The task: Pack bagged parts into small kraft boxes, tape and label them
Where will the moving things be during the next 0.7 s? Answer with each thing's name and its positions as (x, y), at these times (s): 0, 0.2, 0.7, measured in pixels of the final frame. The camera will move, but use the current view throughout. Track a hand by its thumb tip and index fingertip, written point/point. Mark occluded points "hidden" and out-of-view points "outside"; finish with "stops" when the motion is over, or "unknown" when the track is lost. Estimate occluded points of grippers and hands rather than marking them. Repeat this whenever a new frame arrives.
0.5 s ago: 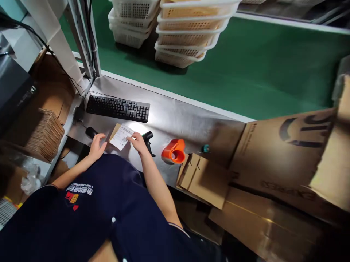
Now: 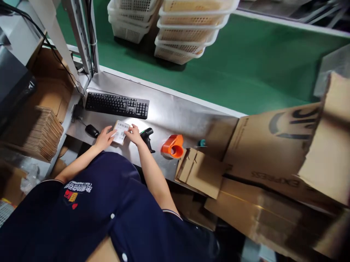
left hand: (114, 136)/(116, 130) (121, 138)/(123, 127) (130, 134)/(132, 121)
right hand: (124, 132)/(126, 132) (123, 131)/(125, 131) (134, 143)/(140, 139)

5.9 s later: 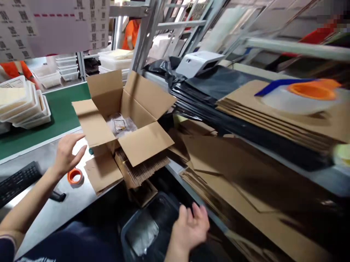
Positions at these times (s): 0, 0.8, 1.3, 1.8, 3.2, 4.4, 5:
small clear bag of dark parts: hidden hidden hidden hidden (12, 171) outside outside
left hand: (88, 146)/(89, 135) (119, 153)/(120, 149) (118, 152)/(121, 150) (117, 149)/(118, 150) (8, 174)/(13, 171) outside outside

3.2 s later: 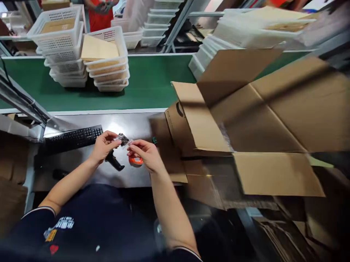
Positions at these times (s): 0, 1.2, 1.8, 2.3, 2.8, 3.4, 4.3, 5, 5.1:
small clear bag of dark parts: (121, 138) (85, 161) (90, 171) (89, 173) (87, 171) (101, 159) (94, 161) stops
small clear parts bag with white sticker: (118, 138) hidden hidden hidden hidden (83, 160) (89, 163) stops
left hand: (124, 141)/(117, 137) (90, 169)/(87, 157) (91, 169)/(89, 174) (87, 175)/(86, 178) (90, 173)/(92, 165) (85, 163)/(85, 157) (90, 159)/(89, 162) stops
right hand: (129, 145)/(130, 145) (83, 165)/(90, 163) (90, 169)/(94, 170) (92, 171)/(92, 175) (88, 171)/(89, 171) (103, 157)/(107, 159) (95, 163)/(97, 158) stops

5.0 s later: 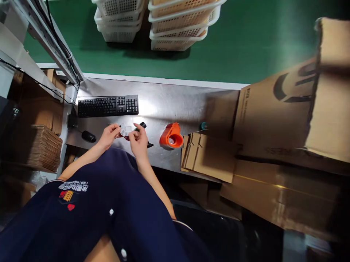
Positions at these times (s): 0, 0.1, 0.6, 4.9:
small clear bag of dark parts: (127, 132) (128, 131) (121, 134) (111, 127)
small clear parts bag with white sticker: (121, 131) (122, 131) (113, 126) hidden
left hand: (124, 128)/(119, 131) (125, 128)/(120, 131) (111, 120)/(110, 125) unknown

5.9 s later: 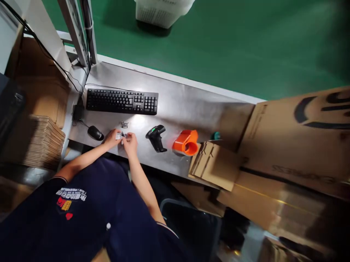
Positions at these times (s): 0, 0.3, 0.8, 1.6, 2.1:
black barcode scanner: (156, 138) (156, 138) (156, 138) (156, 137) (132, 145)
left hand: (120, 139)/(121, 133) (120, 138)/(120, 135) (120, 146)/(121, 137) (124, 152)/(125, 139) (125, 156)/(126, 141)

